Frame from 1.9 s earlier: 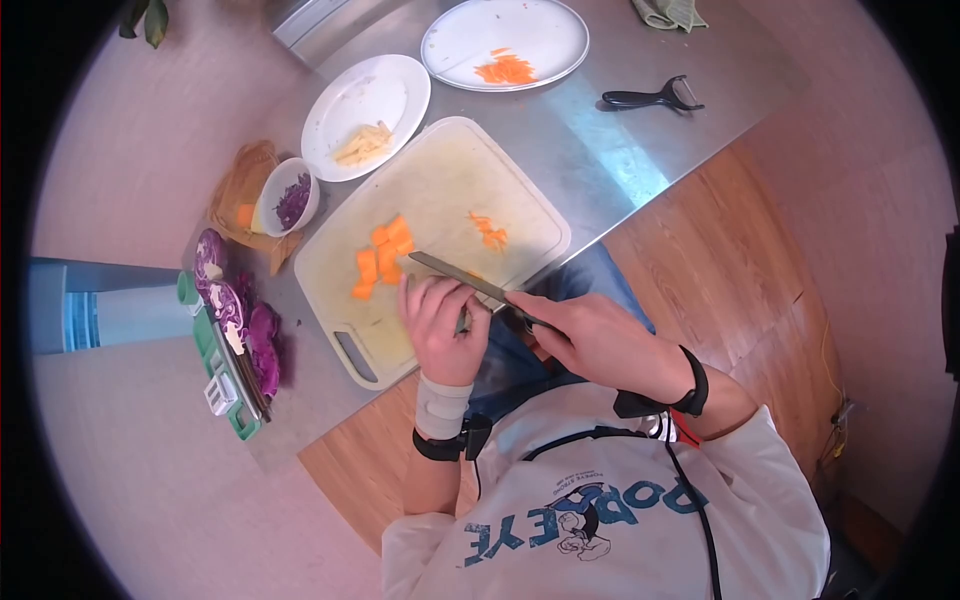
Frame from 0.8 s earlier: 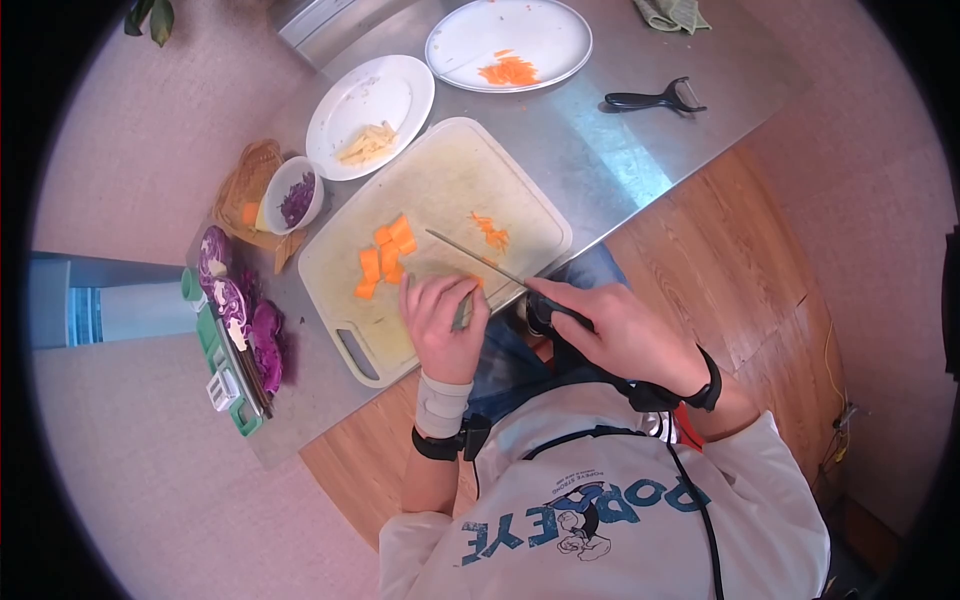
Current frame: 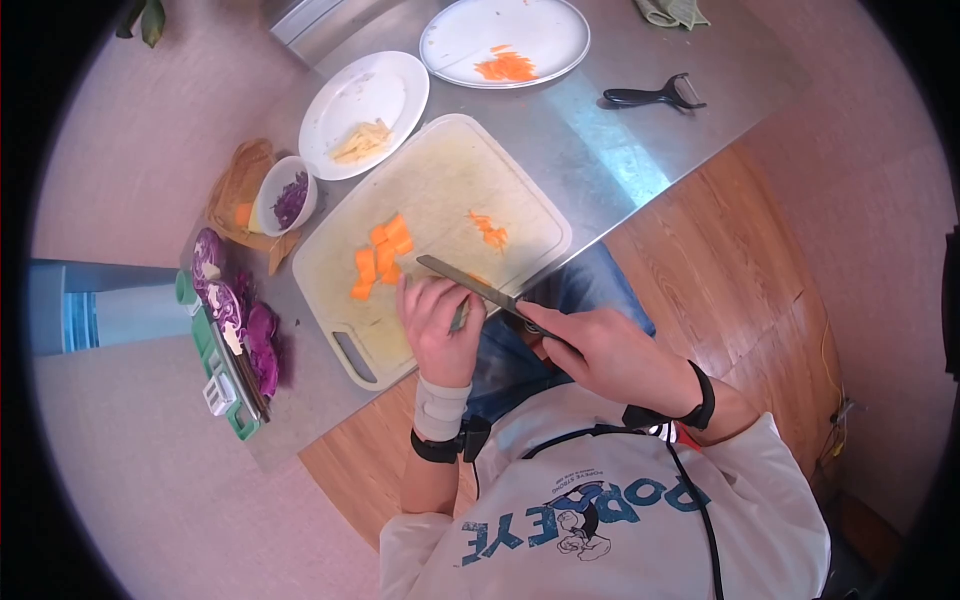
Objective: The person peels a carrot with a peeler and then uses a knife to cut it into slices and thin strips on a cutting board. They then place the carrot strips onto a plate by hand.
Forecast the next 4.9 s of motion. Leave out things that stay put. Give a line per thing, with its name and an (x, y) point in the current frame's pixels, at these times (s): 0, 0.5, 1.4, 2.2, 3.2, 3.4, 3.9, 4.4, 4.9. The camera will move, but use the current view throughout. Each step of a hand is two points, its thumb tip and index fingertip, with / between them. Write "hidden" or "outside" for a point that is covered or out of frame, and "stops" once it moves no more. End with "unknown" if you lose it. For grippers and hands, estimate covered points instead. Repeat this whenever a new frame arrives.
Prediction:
black cleaver with teal handle: (478, 288) (471, 284) (487, 268) (482, 276) (476, 288) (470, 286) (476, 283) (500, 246) (521, 261)
left hand: (473, 295)/(470, 290) (473, 295)/(468, 290) (474, 294)/(472, 288) (472, 295)/(471, 289) (472, 296)/(468, 291) (472, 296)/(468, 292) (473, 295)/(471, 291) (472, 295)/(471, 286) (487, 259)/(488, 242)
right hand: (553, 342)/(527, 304) (542, 342)/(521, 305) (546, 318)/(525, 285) (554, 328)/(528, 288) (543, 341)/(519, 305) (540, 337)/(518, 302) (544, 333)/(521, 299) (565, 294)/(537, 262) (566, 315)/(546, 273)

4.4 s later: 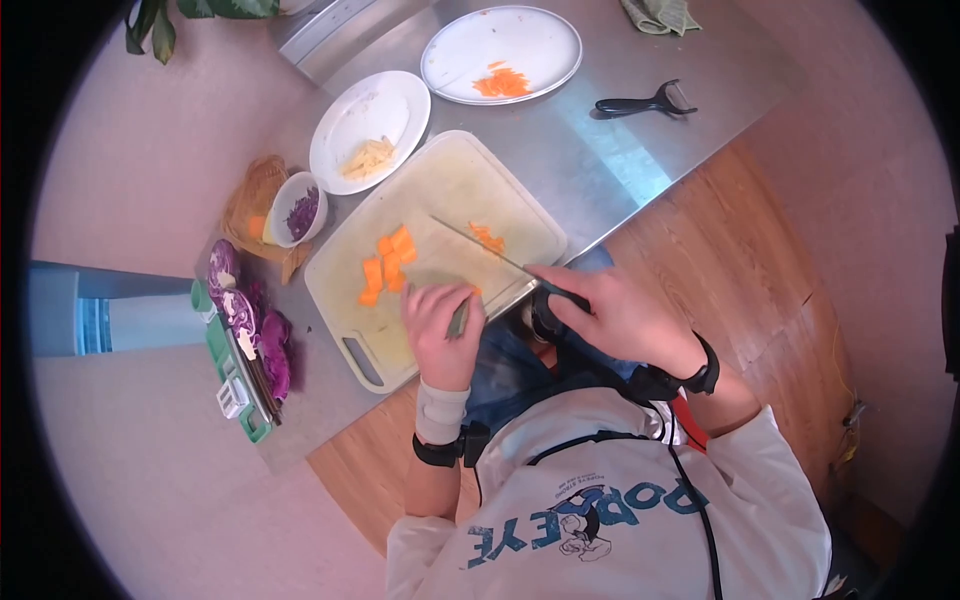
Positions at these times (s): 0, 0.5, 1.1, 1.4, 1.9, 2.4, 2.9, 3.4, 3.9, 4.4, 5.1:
black cleaver with teal handle: (495, 253) (515, 267) (494, 268) (485, 297) stops
left hand: (472, 301)/(470, 292) (483, 266)/(484, 250) (432, 282)/(430, 263) (466, 304)/(460, 298) (471, 305)/(466, 300) stops
right hand: (556, 297)/(530, 267) (559, 318)/(539, 278) (557, 328)/(537, 290) (556, 340)/(530, 308) (547, 352)/(527, 317) (552, 352)/(530, 317) stops

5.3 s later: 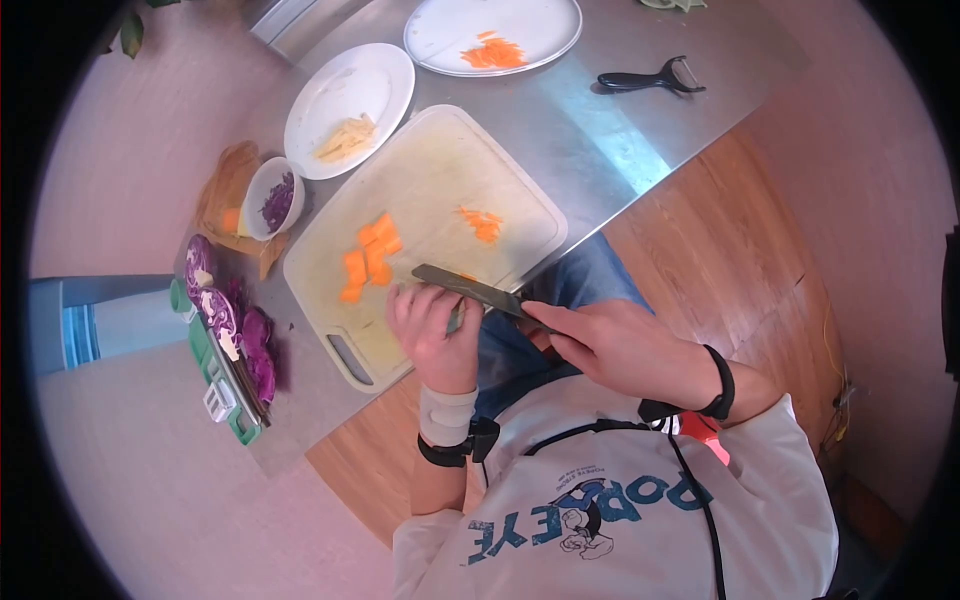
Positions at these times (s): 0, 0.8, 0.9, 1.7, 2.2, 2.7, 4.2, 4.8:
black cleaver with teal handle: (477, 291) (483, 283) (482, 286) (473, 286) (470, 270) (471, 289) (499, 239) (500, 243)
rectangular carrot slice: (351, 292) hidden hidden hidden hidden hidden (350, 290) (375, 294)
left hand: (469, 297)/(460, 293) (466, 294)/(460, 287) (465, 295)/(458, 288) (465, 293)/(458, 290) (465, 293)/(457, 288) (443, 301)/(444, 294) (369, 279)/(349, 269) (347, 282)/(341, 269)
right hand: (554, 343)/(530, 309) (561, 339)/(537, 304) (561, 340)/(536, 306) (552, 339)/(528, 306) (543, 324)/(517, 291) (548, 339)/(520, 303) (572, 306)/(544, 261) (569, 309)/(542, 268)

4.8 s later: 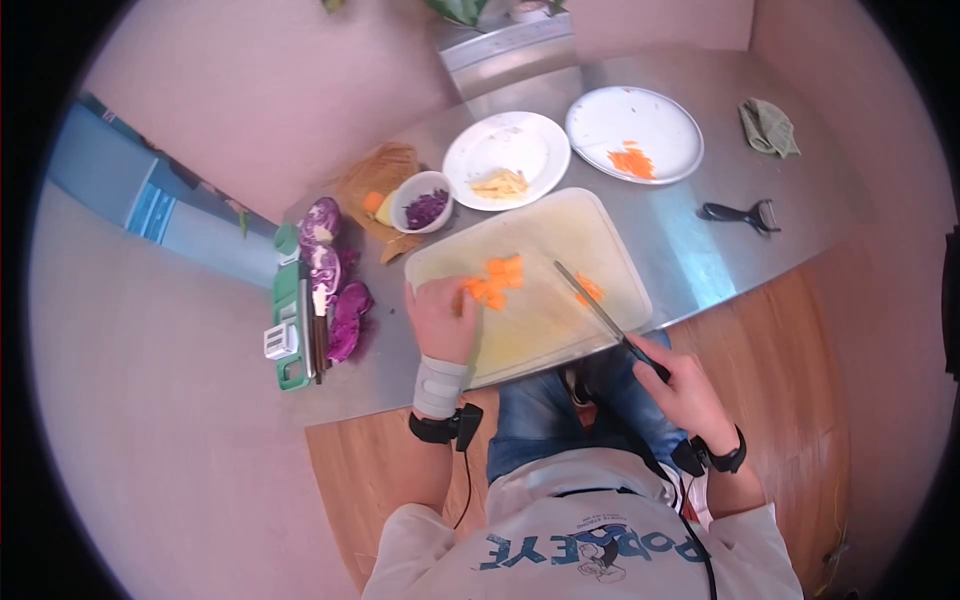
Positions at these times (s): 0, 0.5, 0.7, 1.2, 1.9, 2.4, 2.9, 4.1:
black cleaver with teal handle: (598, 310) (618, 250) (608, 248) (614, 243) stops
rectangular carrot slice: (489, 312) (509, 321) (517, 328) stops
left hand: (467, 295)/(467, 282) (504, 337)/(504, 322) (514, 343)/(508, 327) (507, 340)/(506, 327) (507, 333)/(503, 320) (507, 342)/(506, 332) stops
right hand: (638, 369)/(628, 334) (644, 304)/(636, 266) (643, 290)/(633, 258) (772, 374)/(777, 356) (687, 571)/(710, 561) (691, 566)/(719, 555) (685, 562)/(727, 548) (679, 303)/(681, 263)

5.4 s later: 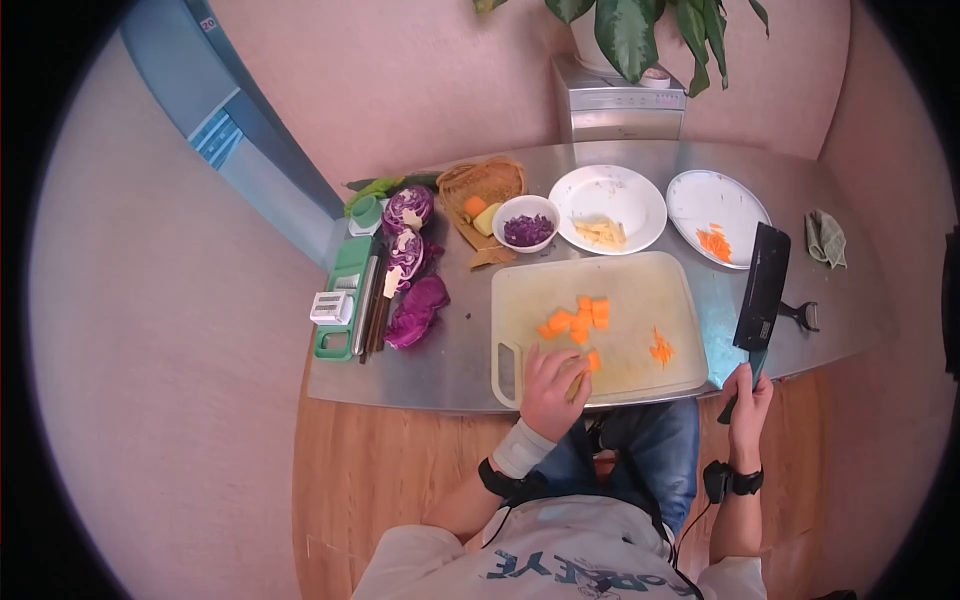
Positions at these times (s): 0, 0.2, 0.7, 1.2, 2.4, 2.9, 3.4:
black cleaver with teal handle: (761, 304) (756, 299) (738, 292) (740, 294) (726, 292) (716, 292) (719, 330)
rectangular carrot slice: (593, 360) (594, 361) (596, 360) (592, 362) (609, 363) (637, 366) (635, 363)
left hand: (584, 375)/(585, 364) (586, 376)/(586, 366) (586, 376)/(590, 361) (585, 373)/(587, 359) (600, 376)/(605, 362) (630, 377)/(634, 364) (627, 375)/(630, 363)
right hand: (742, 362)/(734, 384) (740, 351)/(731, 373) (730, 340)/(724, 362) (726, 344)/(722, 364) (722, 343)/(716, 361) (723, 342)/(715, 358) (720, 385)/(715, 370)

